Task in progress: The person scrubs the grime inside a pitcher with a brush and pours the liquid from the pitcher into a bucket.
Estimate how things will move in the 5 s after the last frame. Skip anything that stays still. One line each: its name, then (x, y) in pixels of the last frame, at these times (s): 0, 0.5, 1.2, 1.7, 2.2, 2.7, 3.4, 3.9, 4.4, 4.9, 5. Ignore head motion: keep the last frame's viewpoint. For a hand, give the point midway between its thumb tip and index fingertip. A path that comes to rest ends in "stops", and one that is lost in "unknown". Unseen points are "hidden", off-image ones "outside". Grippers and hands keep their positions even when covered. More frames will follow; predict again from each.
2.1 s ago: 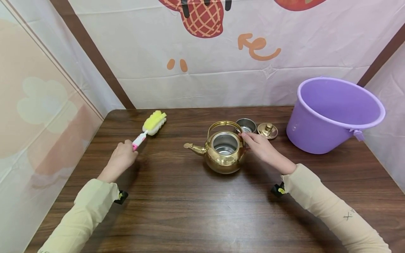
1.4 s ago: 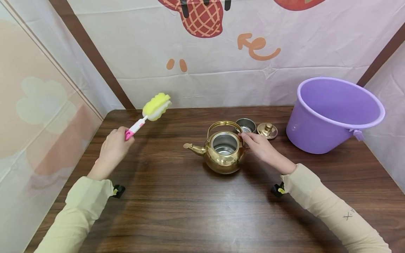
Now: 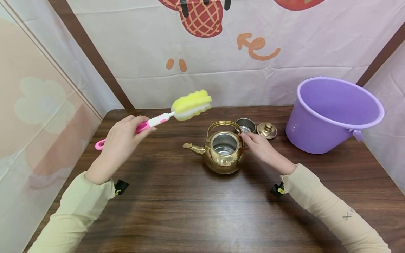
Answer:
yellow sponge brush with pink handle: (154, 122) (162, 125) (172, 131) (175, 135) (179, 136) (182, 135) (186, 136) (191, 136) (193, 136) (197, 136) (198, 137)
left hand: (145, 127) (151, 129) (159, 134) (163, 137) (167, 138) (167, 139) (169, 138) (173, 136) (175, 137) (180, 137) (181, 138)

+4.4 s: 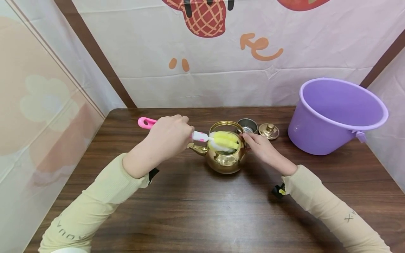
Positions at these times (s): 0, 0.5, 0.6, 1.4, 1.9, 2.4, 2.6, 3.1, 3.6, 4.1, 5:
yellow sponge brush with pink handle: (196, 136) (200, 137) (201, 137) (204, 139) (206, 139) (203, 139) (202, 140) (205, 143) (204, 143) (202, 141) (207, 140)
left hand: (178, 137) (183, 138) (184, 138) (187, 139) (188, 140) (186, 140) (185, 141) (186, 143) (185, 144) (184, 141) (189, 139)

